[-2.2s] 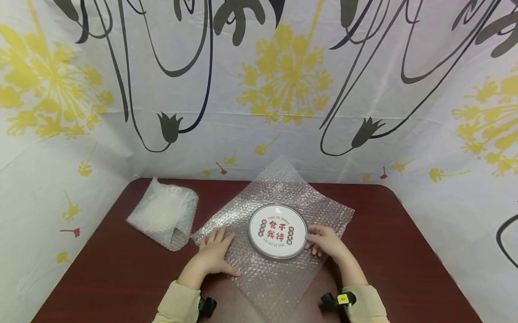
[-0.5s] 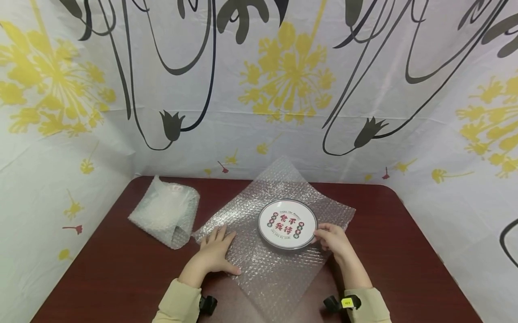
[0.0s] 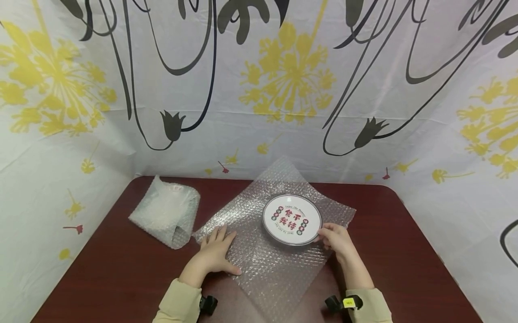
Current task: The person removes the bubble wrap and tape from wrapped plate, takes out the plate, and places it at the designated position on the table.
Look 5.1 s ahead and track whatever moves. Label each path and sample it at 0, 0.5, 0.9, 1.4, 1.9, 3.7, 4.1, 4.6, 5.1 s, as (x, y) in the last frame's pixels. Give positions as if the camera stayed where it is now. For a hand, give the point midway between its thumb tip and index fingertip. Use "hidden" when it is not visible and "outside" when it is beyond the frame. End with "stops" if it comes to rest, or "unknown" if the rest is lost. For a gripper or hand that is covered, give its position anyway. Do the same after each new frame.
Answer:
white plate with red characters: (292, 220) (302, 211) (309, 209) (319, 205) (330, 203) (368, 205) (374, 208) (377, 211) (381, 216)
right hand: (323, 231) (333, 225) (338, 223) (346, 222) (357, 221) (388, 228) (394, 231) (396, 235) (399, 239)

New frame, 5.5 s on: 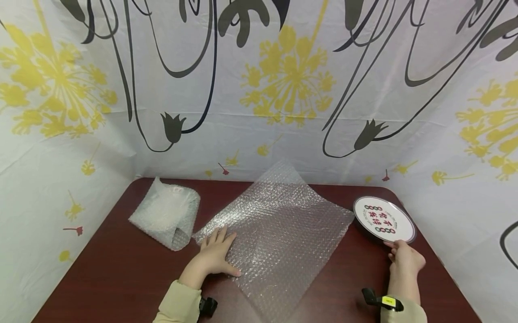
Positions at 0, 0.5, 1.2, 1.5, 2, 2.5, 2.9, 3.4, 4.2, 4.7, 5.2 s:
right hand: (402, 243) (404, 245) (400, 246) (401, 246) (403, 246) (407, 246) (409, 245) (408, 241) (394, 226) (378, 217) (357, 213)

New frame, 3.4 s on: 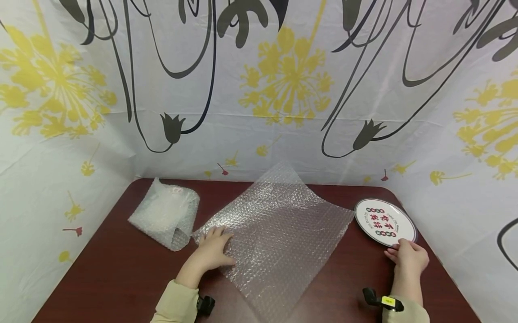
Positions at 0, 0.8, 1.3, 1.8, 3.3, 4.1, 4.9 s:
left hand: (239, 247) (234, 235) (227, 227) (217, 223) (155, 220) (132, 218) (124, 219)
right hand: (407, 241) (393, 225) (376, 216) (356, 213) (289, 203) (245, 200) (218, 200)

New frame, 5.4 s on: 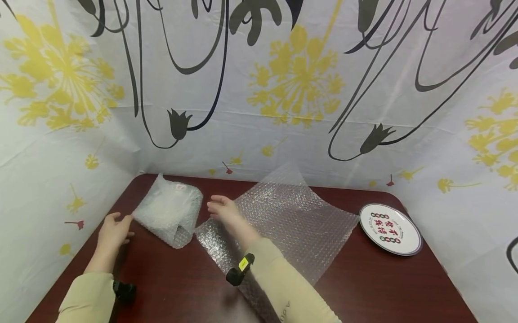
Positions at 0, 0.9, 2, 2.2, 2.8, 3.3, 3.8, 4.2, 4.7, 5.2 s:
left hand: (126, 214) (129, 216) (138, 214) (139, 214) (140, 216) (141, 218) (139, 217) (137, 216) (133, 214) (132, 212)
right hand: (214, 201) (206, 210) unknown

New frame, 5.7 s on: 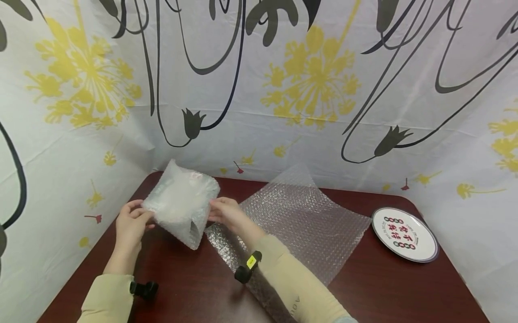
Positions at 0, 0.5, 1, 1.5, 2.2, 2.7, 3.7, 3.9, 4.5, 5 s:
bubble-wrapped plate: (182, 202) (188, 201) (195, 201) (205, 202) (225, 206) (242, 212) (276, 226) (280, 228) (287, 229) (289, 228)
left hand: (152, 206) (157, 205) (164, 204) (173, 204) (195, 207) (212, 211) (247, 222) (253, 224) (260, 223) (263, 223)
right hand: (212, 204) (219, 205) (227, 206) (240, 210) (261, 215) (275, 221) (313, 237) (318, 239) (323, 242) (323, 242)

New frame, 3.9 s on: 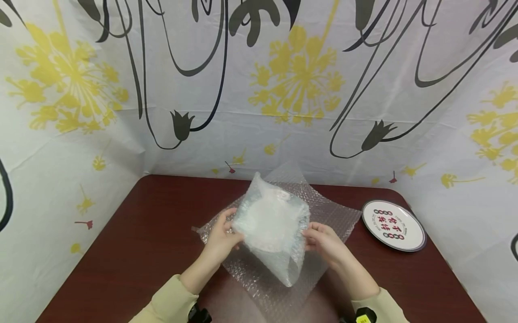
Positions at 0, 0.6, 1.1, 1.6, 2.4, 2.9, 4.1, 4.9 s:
bubble-wrapped plate: (271, 225) (278, 225) stops
left hand: (244, 223) (251, 221) (255, 221) (257, 220) (257, 222) stops
right hand: (308, 233) (314, 236) (314, 237) (315, 237) (313, 239) (313, 240) (311, 241) (320, 230)

